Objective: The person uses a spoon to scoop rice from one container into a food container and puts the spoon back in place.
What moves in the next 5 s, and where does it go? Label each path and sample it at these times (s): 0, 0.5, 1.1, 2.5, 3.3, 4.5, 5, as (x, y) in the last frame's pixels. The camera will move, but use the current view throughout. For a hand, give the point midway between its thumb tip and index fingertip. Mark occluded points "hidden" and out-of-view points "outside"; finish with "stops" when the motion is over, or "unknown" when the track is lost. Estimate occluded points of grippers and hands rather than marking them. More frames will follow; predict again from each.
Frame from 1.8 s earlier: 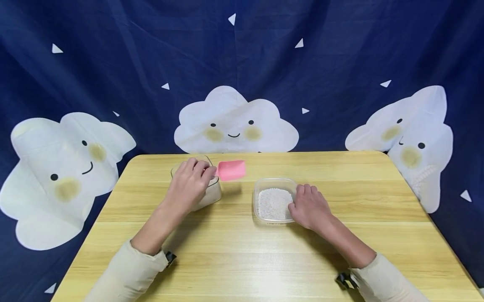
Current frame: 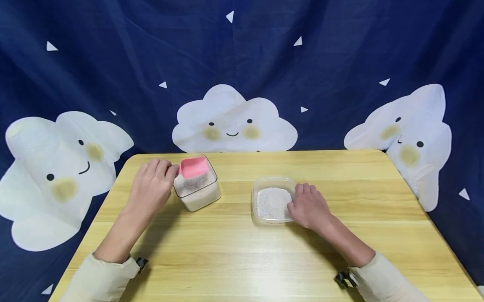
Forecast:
left hand: (172, 167) (168, 167) (176, 168) (179, 173) (180, 178) (172, 180) (173, 180)

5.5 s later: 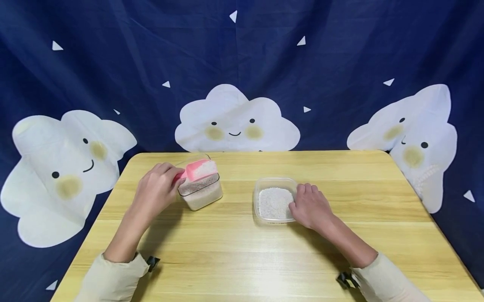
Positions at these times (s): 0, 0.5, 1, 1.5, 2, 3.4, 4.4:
pink plastic scoop: (197, 171) (208, 167) (222, 167) (237, 172) (249, 177) (261, 188) (264, 190)
left hand: (180, 176) (192, 172) (207, 172) (221, 175) (233, 179) (244, 185) (244, 184)

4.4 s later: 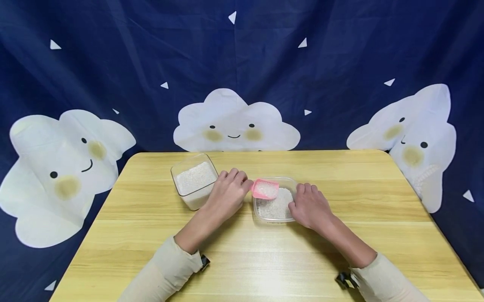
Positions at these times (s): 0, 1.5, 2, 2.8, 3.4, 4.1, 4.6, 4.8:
pink plastic scoop: (263, 190) (265, 187) (266, 183) (263, 181) (252, 173) (233, 169) (219, 167) (213, 166)
left hand: (243, 184) (250, 183) (250, 180) (243, 178) (234, 171) (215, 169) (201, 167) (195, 167)

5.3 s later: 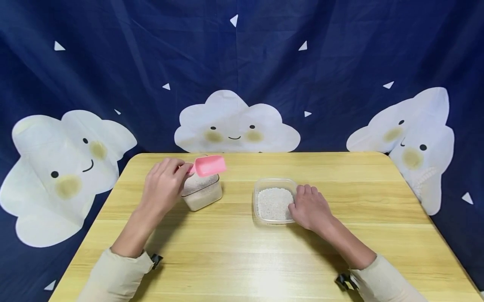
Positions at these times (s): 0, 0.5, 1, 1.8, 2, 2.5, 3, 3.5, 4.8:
pink plastic scoop: (206, 166) (198, 167) (193, 169) (187, 171) (187, 171) (187, 172) (191, 174) (193, 176) (196, 176)
left hand: (187, 168) (179, 167) (173, 168) (167, 168) (167, 169) (168, 167) (175, 169) (174, 170) (179, 176)

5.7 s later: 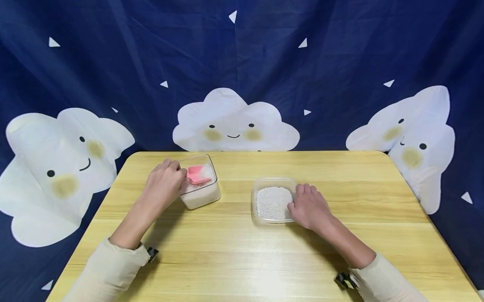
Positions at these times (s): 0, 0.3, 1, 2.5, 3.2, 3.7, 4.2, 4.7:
pink plastic scoop: (195, 174) (195, 175) (193, 175) (196, 169) (216, 169) (230, 170) (243, 175) (252, 181)
left hand: (182, 177) (180, 177) (175, 179) (181, 175) (201, 174) (215, 174) (228, 178) (237, 181)

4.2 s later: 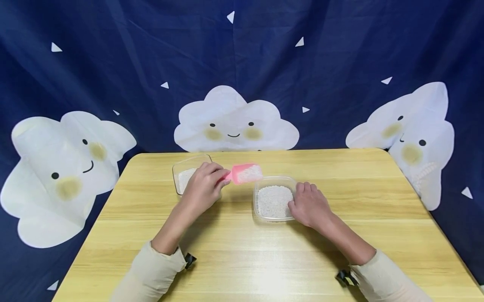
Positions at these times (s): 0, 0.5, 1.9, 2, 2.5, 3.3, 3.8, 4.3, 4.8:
pink plastic scoop: (243, 174) (252, 179) (261, 186) (262, 186) (264, 189) (267, 191) (267, 190) (262, 186) (257, 182)
left hand: (228, 177) (238, 180) (247, 183) (247, 182) (249, 183) (254, 186) (253, 187) (249, 181) (237, 177)

